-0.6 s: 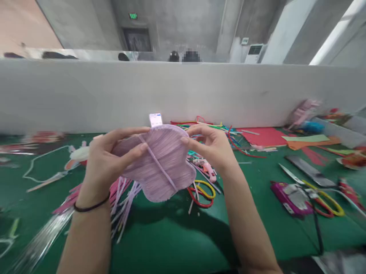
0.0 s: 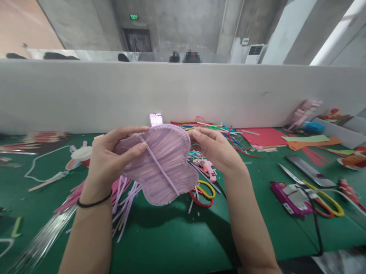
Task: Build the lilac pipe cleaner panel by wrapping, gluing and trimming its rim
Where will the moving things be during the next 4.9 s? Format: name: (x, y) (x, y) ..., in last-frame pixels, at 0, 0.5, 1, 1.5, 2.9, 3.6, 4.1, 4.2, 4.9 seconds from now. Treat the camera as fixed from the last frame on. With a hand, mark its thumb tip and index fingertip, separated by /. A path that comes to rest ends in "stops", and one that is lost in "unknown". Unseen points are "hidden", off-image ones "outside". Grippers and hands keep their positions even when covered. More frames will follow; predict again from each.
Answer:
left hand: (147, 144)/(147, 133) (147, 145)/(145, 133) (151, 147)/(150, 135) (151, 147)/(151, 135) (149, 144)/(150, 135) (149, 146)/(149, 135) (152, 151)/(155, 139) (151, 150)/(155, 138) (153, 154)/(159, 140)
right hand: (191, 133)/(184, 137) (190, 133)/(189, 137) (188, 129)/(183, 134) (182, 140)/(182, 138) (181, 137)/(183, 139) (193, 126)/(191, 137) (179, 139)/(179, 139) stops

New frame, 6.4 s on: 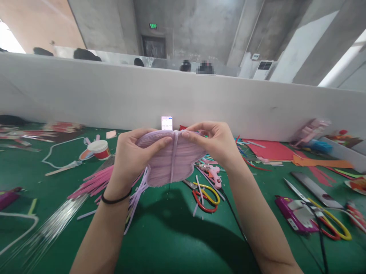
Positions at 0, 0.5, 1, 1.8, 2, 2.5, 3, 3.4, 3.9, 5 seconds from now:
lilac butterfly-shaped pipe cleaner panel: (173, 158) (174, 160) (172, 157) (167, 156) (167, 156) (167, 155) (165, 155) (166, 152) (187, 142) (166, 151)
left hand: (172, 138)/(168, 137) (175, 141)/(171, 139) (169, 135)/(163, 137) (161, 131)/(157, 130) (160, 131)/(157, 130) (159, 130)/(155, 129) (159, 129)/(155, 129) (154, 124)/(152, 128) (174, 165)/(174, 168) (165, 163)/(163, 156)
right hand: (181, 135)/(183, 135) (182, 137)/(186, 139) (219, 111)/(216, 121) (188, 139)/(189, 142) (188, 140)/(189, 143) (184, 146)/(187, 149) (184, 152)/(184, 158) (187, 155)/(186, 160) (204, 150)/(200, 154) (197, 163)/(194, 160)

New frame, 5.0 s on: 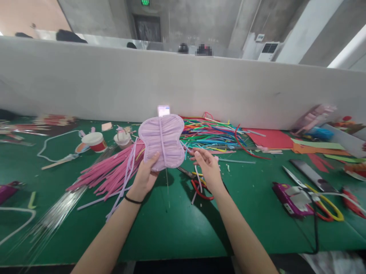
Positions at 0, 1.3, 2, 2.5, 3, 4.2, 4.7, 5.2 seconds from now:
lilac butterfly-shaped pipe cleaner panel: (162, 142) (164, 145) (171, 151) (180, 152) (183, 149) (185, 199) stops
left hand: (162, 153)/(160, 146) (163, 156)/(160, 148) (163, 158)/(163, 153) (162, 163)/(165, 157) (175, 170)/(177, 156) (182, 172)/(183, 170) (184, 174)/(184, 172) (185, 174)/(186, 173)
right hand: (194, 153)/(192, 150) (192, 158)/(193, 156) (212, 148)/(204, 150) (218, 148)/(192, 151) (196, 156)/(193, 153) (188, 165)/(188, 171) (192, 163)/(193, 177) (190, 168)/(190, 170)

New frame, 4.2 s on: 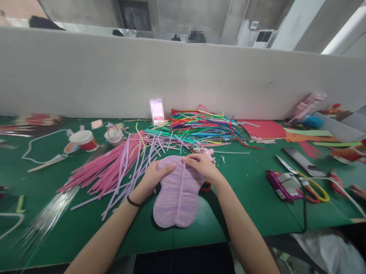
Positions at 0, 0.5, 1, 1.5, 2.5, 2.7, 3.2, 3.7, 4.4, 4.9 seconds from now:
left hand: (177, 166)/(177, 164) (178, 168)/(179, 166) (180, 168)/(181, 167) (179, 168)/(180, 167) (179, 168)/(178, 167) (179, 167)/(178, 167) (178, 167)/(178, 167) (173, 161)/(173, 160) (153, 157)/(153, 160) (140, 152)/(141, 152)
right hand: (182, 159)/(183, 165) (187, 157)/(189, 171) (184, 161)/(185, 164) (191, 151)/(189, 154) (196, 146)/(197, 147) (198, 144)/(196, 149) (204, 143)/(207, 151) (195, 149)/(197, 153) (189, 152)/(190, 158) (199, 158)/(196, 155)

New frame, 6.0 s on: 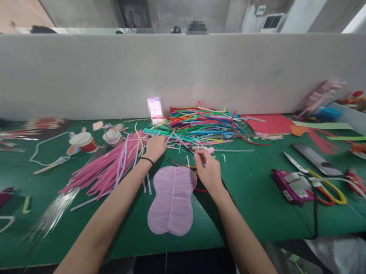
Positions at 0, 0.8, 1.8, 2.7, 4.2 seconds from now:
lilac butterfly-shaped pipe cleaner panel: (172, 199) (172, 199) (170, 196) (141, 132) (147, 134)
short lilac pipe cleaner piece: hidden (170, 157) (185, 145) (165, 124) (165, 122)
left hand: (168, 140)/(166, 143) (163, 157)/(163, 159) (173, 161)/(169, 162) (147, 130)/(148, 122) (152, 126)/(154, 121)
right hand: (195, 155)/(194, 154) (184, 164)/(183, 160) (194, 151)/(190, 151) (185, 122)/(182, 123) (178, 124)/(171, 124)

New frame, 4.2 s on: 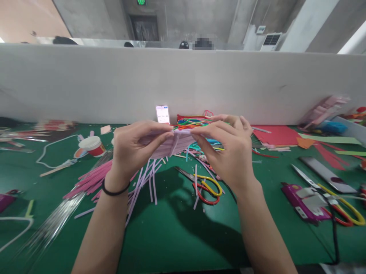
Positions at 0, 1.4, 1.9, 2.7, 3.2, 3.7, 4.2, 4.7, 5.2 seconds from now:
lilac butterfly-shaped pipe cleaner panel: (170, 144) (178, 182) (179, 172) (176, 183) (176, 183) (176, 182) (176, 182) (164, 181) (164, 181)
short lilac pipe cleaner piece: (184, 132) (184, 133) (188, 139) (187, 146) (184, 147) (184, 145) (184, 145) (183, 136) (182, 126)
left hand: (171, 135)/(173, 131) (176, 126)/(180, 127) (184, 141)/(184, 139) (181, 147)/(181, 148) (182, 147)/(181, 148) (179, 137)/(180, 144) (181, 142)/(180, 145) (175, 138)/(173, 138) (184, 132)/(182, 129)
right hand: (197, 135)/(189, 134) (198, 134)/(195, 139) (196, 142)/(193, 143) (192, 149)/(190, 150) (190, 149)/(188, 151) (190, 149)/(189, 151) (190, 150)/(190, 151) (186, 139)/(188, 140) (184, 130)/(182, 131)

